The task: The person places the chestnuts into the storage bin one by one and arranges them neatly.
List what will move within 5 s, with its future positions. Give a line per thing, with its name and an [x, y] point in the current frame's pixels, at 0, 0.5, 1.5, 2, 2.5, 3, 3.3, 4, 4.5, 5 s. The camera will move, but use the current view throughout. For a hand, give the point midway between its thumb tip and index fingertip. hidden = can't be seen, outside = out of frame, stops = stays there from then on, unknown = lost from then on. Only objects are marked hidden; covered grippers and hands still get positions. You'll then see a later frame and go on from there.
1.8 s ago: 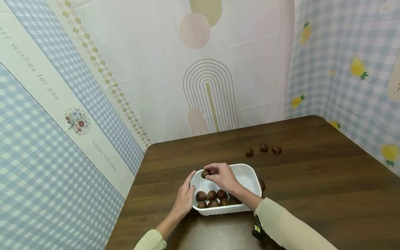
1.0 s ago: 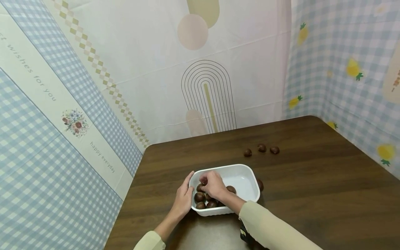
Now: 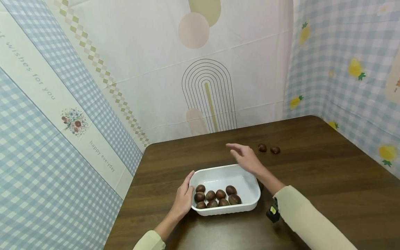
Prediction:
brown chestnut: [261, 185] [261, 185] [261, 185] [261, 185] [266, 183] [246, 158] [228, 160] [212, 182] [211, 185] [210, 187]
right hand: [229, 149] [238, 162] [254, 172] [259, 187] [264, 182] [247, 157] [230, 159] [212, 182] stops

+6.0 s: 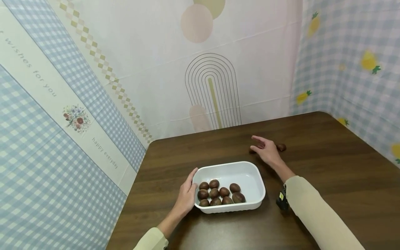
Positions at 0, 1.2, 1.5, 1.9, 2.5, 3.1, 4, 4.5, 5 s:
brown chestnut: [252, 150] [253, 152] [248, 146] [231, 147] [223, 163] [223, 179] [223, 183] stops
right hand: [253, 141] [253, 151] [249, 146] [233, 147] [224, 163] [223, 179] [226, 181] [228, 157] [267, 137]

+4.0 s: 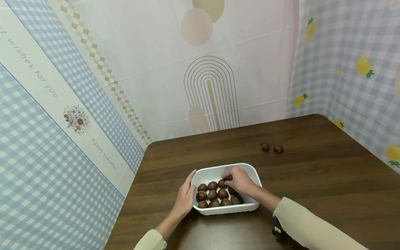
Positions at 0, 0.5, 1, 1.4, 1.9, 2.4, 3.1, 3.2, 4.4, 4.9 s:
brown chestnut: [278, 149] [278, 149] [278, 149] [278, 149] [277, 147] [262, 144] [235, 160] [233, 162] [233, 178] [233, 178]
right hand: [225, 181] [227, 157] [264, 138] [277, 144] [275, 147] [261, 144] [233, 160] [232, 162] [231, 175] [241, 148]

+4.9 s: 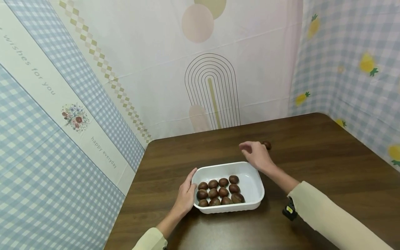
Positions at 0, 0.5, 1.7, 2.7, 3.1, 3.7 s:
brown chestnut: [267, 145] [267, 146] [257, 150] [241, 172] [244, 176] hidden
right hand: [242, 149] [266, 143] [257, 150] [242, 173] [243, 177] unknown

